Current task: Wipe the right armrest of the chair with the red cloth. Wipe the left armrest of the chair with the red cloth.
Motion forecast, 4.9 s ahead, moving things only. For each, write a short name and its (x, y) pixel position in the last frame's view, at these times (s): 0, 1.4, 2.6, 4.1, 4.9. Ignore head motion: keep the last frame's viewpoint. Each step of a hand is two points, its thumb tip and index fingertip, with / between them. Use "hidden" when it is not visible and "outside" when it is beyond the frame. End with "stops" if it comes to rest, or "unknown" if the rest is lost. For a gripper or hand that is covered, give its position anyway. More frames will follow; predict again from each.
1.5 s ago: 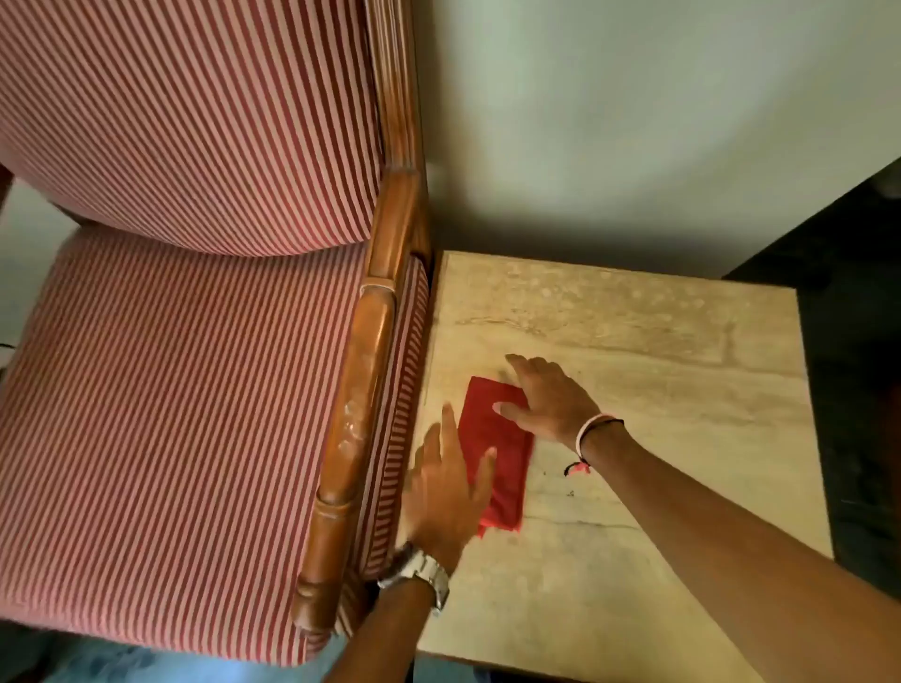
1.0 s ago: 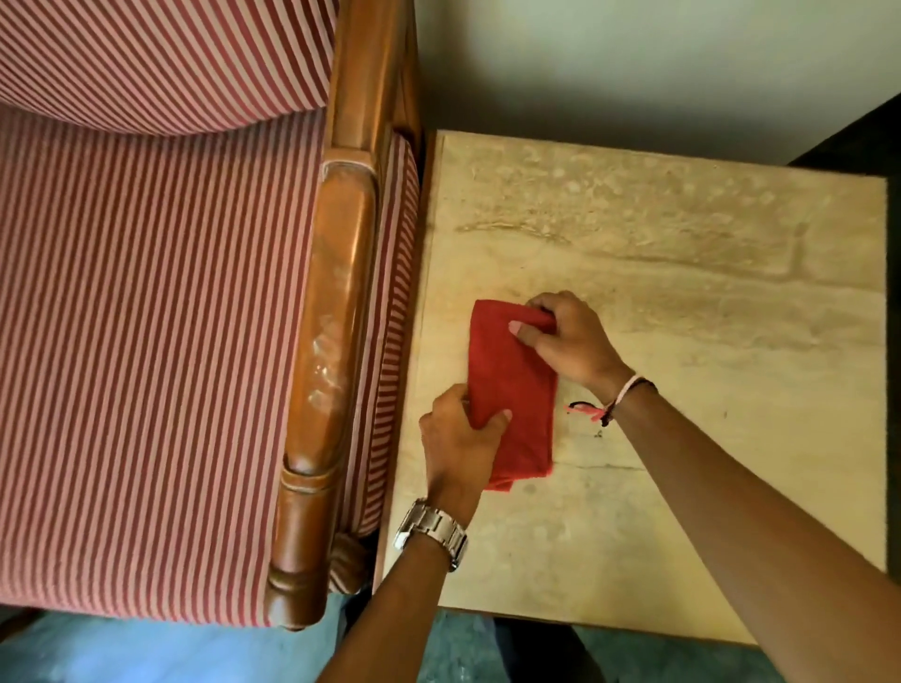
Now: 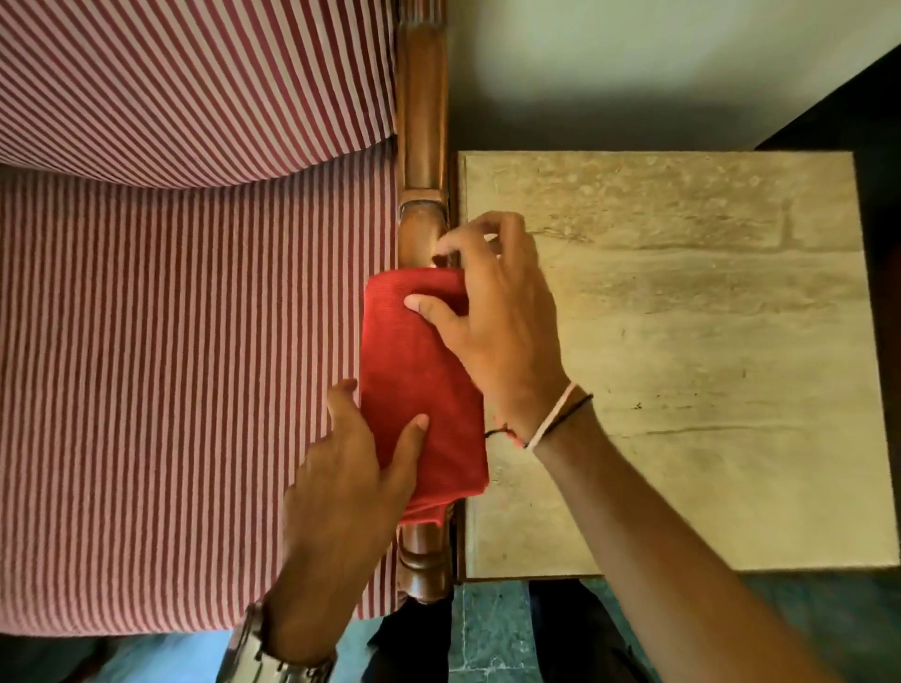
folded red cloth: (424, 390) (415, 405) (417, 281) (331, 309) outside
left hand: (423, 411)/(359, 374) (361, 368)/(341, 322) (358, 369)/(340, 323) (302, 305)/(303, 323) outside
right hand: (414, 294)/(442, 252) (384, 385)/(411, 304) (386, 282)/(405, 186) (367, 152)/(409, 190) outside

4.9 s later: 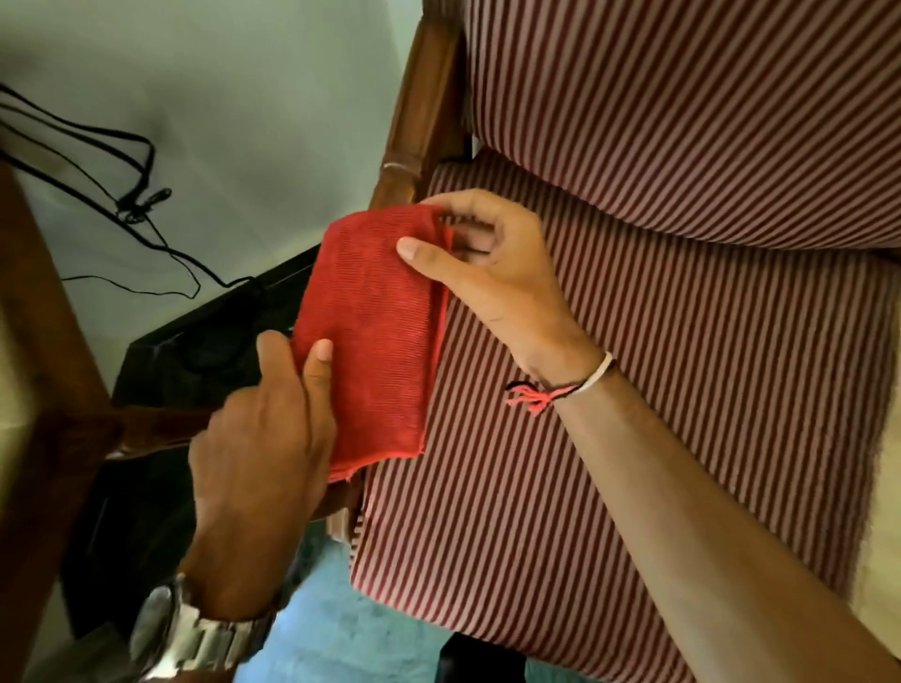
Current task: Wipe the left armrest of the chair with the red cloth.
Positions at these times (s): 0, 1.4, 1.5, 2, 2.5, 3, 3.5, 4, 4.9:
folded red cloth: (372, 335) (367, 303) (365, 315) (362, 322) (357, 337) (360, 331) (356, 339) (366, 309) (390, 353)
left hand: (325, 350)/(294, 372) (400, 320)/(406, 256) (398, 325)/(402, 262) (395, 334)/(397, 266) (392, 350)/(390, 285) (396, 349)/(400, 284) (392, 352)/(393, 286) (398, 326)/(400, 258) (342, 392)/(322, 433)
right hand: (408, 245)/(421, 216) (473, 334)/(491, 287) (473, 334)/(491, 287) (471, 333)/(490, 286) (471, 334)/(490, 288) (472, 334)/(491, 286) (471, 335)/(492, 289) (470, 337)/(491, 291) (420, 294)/(433, 297)

